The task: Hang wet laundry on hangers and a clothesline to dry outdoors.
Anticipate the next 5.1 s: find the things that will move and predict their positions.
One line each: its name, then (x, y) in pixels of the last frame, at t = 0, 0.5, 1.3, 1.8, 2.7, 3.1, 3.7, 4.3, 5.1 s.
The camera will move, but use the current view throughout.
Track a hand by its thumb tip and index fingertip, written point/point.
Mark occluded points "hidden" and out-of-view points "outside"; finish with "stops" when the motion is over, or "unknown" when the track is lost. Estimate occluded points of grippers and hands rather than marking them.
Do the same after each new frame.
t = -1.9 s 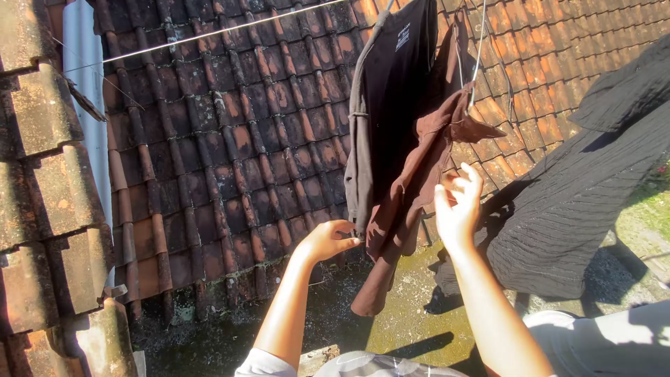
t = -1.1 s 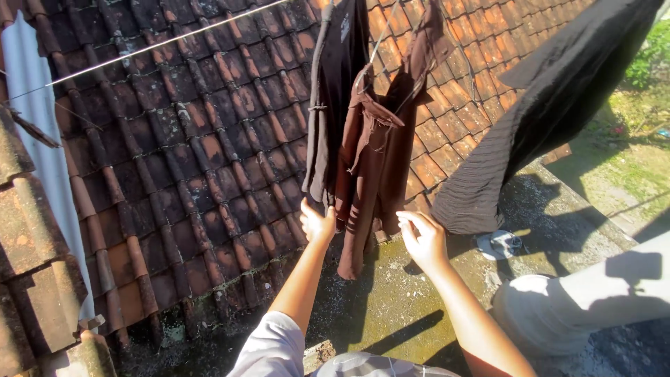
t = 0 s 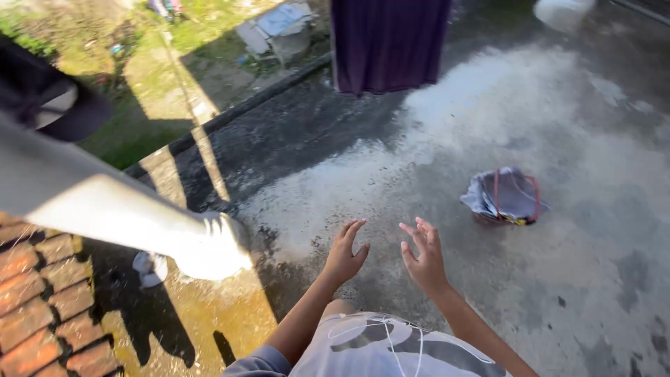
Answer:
grey trousers: (502, 195) (502, 195) (502, 195) (502, 195) (517, 222) (518, 221) (532, 212) (528, 168) (633, 43)
left hand: (367, 246)/(363, 221) (478, 226)/(488, 207) (511, 192)/(506, 185) (503, 200)/(495, 186) (493, 214)/(487, 211) (482, 214)/(477, 211) (491, 204)/(480, 196) (518, 174)/(511, 162) (582, 48)/(584, 42)
right hand: (403, 246)/(402, 227) (531, 265)/(541, 250) (549, 220)/(555, 216) (504, 189)/(520, 189) (496, 209)/(505, 213) (512, 219)/(519, 221) (539, 219)/(534, 215) (552, 160)/(554, 160) (648, 43)/(633, 54)

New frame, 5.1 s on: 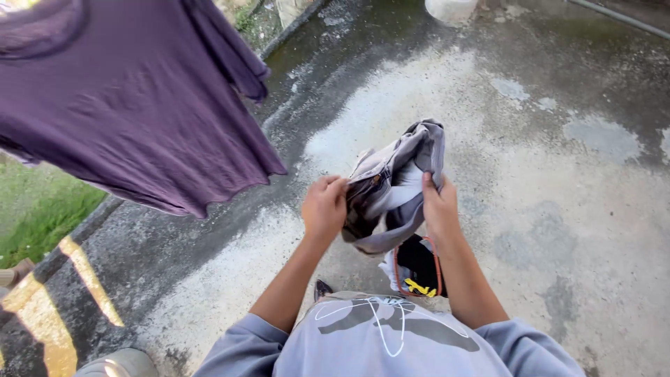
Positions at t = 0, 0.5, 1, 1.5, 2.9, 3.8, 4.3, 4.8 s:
grey trousers: (396, 188) (365, 201) (369, 191) (363, 198) (346, 183) (382, 206) (383, 203) (383, 209)
left hand: (342, 190)/(344, 181) (314, 134)/(329, 135) (361, 181)/(334, 150) (345, 164)/(344, 164) (336, 249)/(325, 238) (351, 217)/(336, 195) (357, 213)/(344, 194) (328, 197)/(329, 196)
right hand: (426, 175)/(421, 178) (415, 166)/(439, 136) (389, 159)/(388, 143) (371, 208)/(396, 128) (377, 108)/(364, 99) (404, 129)/(410, 120) (421, 138)/(420, 118) (441, 144)/(443, 117)

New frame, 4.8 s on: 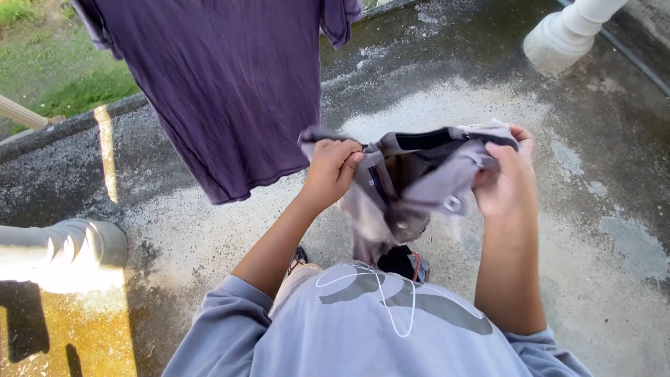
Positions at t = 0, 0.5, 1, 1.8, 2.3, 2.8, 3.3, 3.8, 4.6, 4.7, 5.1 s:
grey trousers: (408, 183) (350, 211) (356, 207) (347, 204) (325, 187) (372, 206) (371, 223) (364, 216) (369, 225) stops
left hand: (360, 155)/(362, 155) (389, 156)/(388, 148) (350, 138)/(347, 133) (334, 195)/(334, 183) (307, 191)/(305, 174) (345, 233)/(340, 203) (382, 227)/(387, 196) (371, 211)/(365, 198) (376, 218)/(369, 200) (377, 212)/(372, 195) (375, 203)/(370, 190)
right hand: (490, 145)/(504, 121) (378, 199)/(376, 179) (343, 214)/(350, 216) (372, 196)/(369, 194) (395, 189)/(391, 189) (400, 190)/(399, 192) (395, 205)/(394, 209) (388, 200)/(382, 196) (387, 198)/(383, 203) (387, 194)/(386, 186) (386, 224)/(379, 195)

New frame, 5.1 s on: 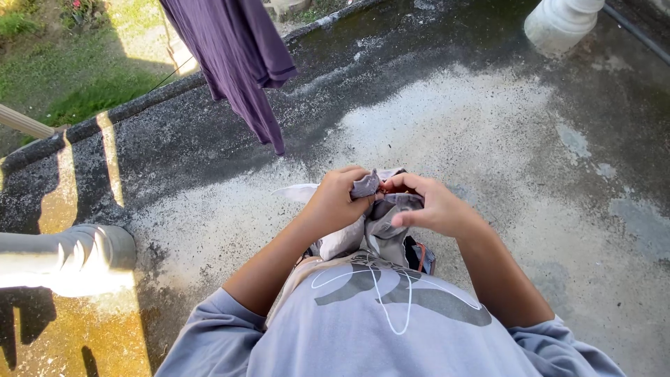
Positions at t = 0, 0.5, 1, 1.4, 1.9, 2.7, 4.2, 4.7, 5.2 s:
grey trousers: (372, 218) (381, 206) (385, 219) (393, 225) (390, 226) (374, 221) (381, 219) (387, 221) (383, 214)
left hand: (380, 199)/(374, 186) (364, 187)/(362, 183) (381, 189)/(384, 186) (392, 215)/(382, 195) (385, 211)/(386, 199) (375, 185)/(375, 186) (381, 202)/(386, 190) (386, 195)/(385, 184) (381, 182)/(380, 175)
right hand: (390, 220)/(383, 191) (421, 198)/(407, 183) (408, 199)/(402, 191) (407, 205)/(397, 196) (394, 214)/(380, 187) (381, 196)/(380, 186) (389, 194)/(386, 192) (394, 185)/(396, 179) (395, 188)/(391, 174)

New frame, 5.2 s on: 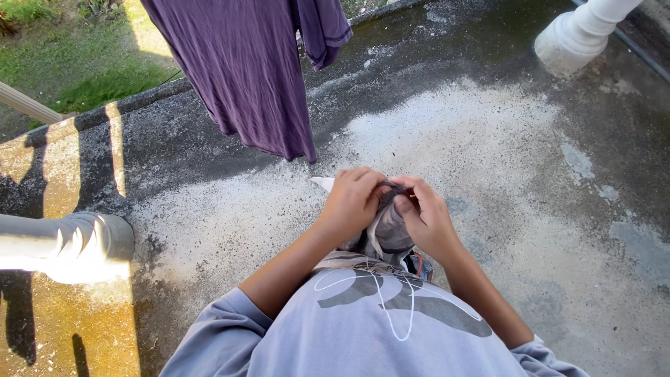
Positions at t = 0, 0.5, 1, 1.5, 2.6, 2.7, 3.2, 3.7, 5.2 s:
grey trousers: (385, 222) (390, 209) (399, 204) (381, 179) (333, 165) (337, 167) (371, 144) (424, 100) (352, 146)
green plastic hanger: hidden hidden hidden hidden hidden hidden outside outside (473, 119)
left hand: (385, 190)/(385, 183) (359, 209)/(355, 196) (322, 197)/(321, 185) (299, 124)/(287, 108) (310, 101)/(310, 99) (318, 105)/(312, 115) (369, 83)/(363, 92) (402, 52)/(398, 59) (322, 96)/(326, 111)
right hand: (398, 197)/(395, 183) (426, 193)/(431, 191) (483, 192)/(486, 185) (481, 156)/(490, 150) (421, 172)/(425, 171) (421, 169)/(425, 167) (532, 15)/(525, 18) outside (552, 146)/(541, 136)

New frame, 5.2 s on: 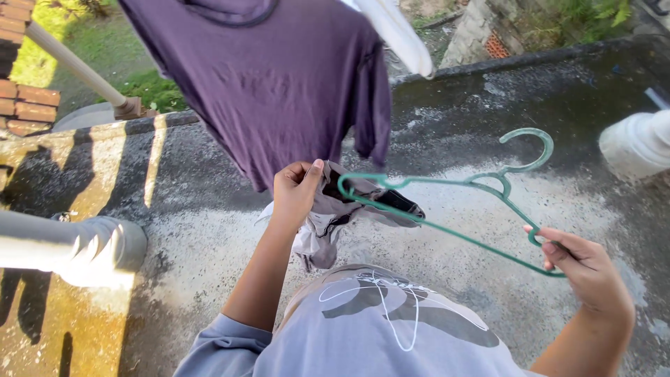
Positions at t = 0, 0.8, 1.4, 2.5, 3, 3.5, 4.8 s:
grey trousers: (340, 215) (226, 299) (209, 317) (451, 214) (390, 206) (353, 216) (331, 246)
green plastic hanger: (466, 207) (345, 241) (356, 248) outside (559, 19) (559, 19) hidden
thin wire hanger: (362, 31) (362, 31) (362, 31) (362, 31) (362, 31) (362, 31) (461, 271)
left hand: (318, 163)/(321, 176) (191, 246)/(193, 241) (194, 254)/(201, 250) (433, 162)/(432, 165) (391, 158)/(383, 137) (344, 182)/(339, 162) (309, 193)/(312, 204)
right hand: (547, 248)/(538, 234) (453, 253)/(450, 239) (449, 270)/(440, 261) (598, 38)/(602, 25) (537, 61)/(559, 29) (362, 74)/(361, 76) (525, 307)/(506, 298)

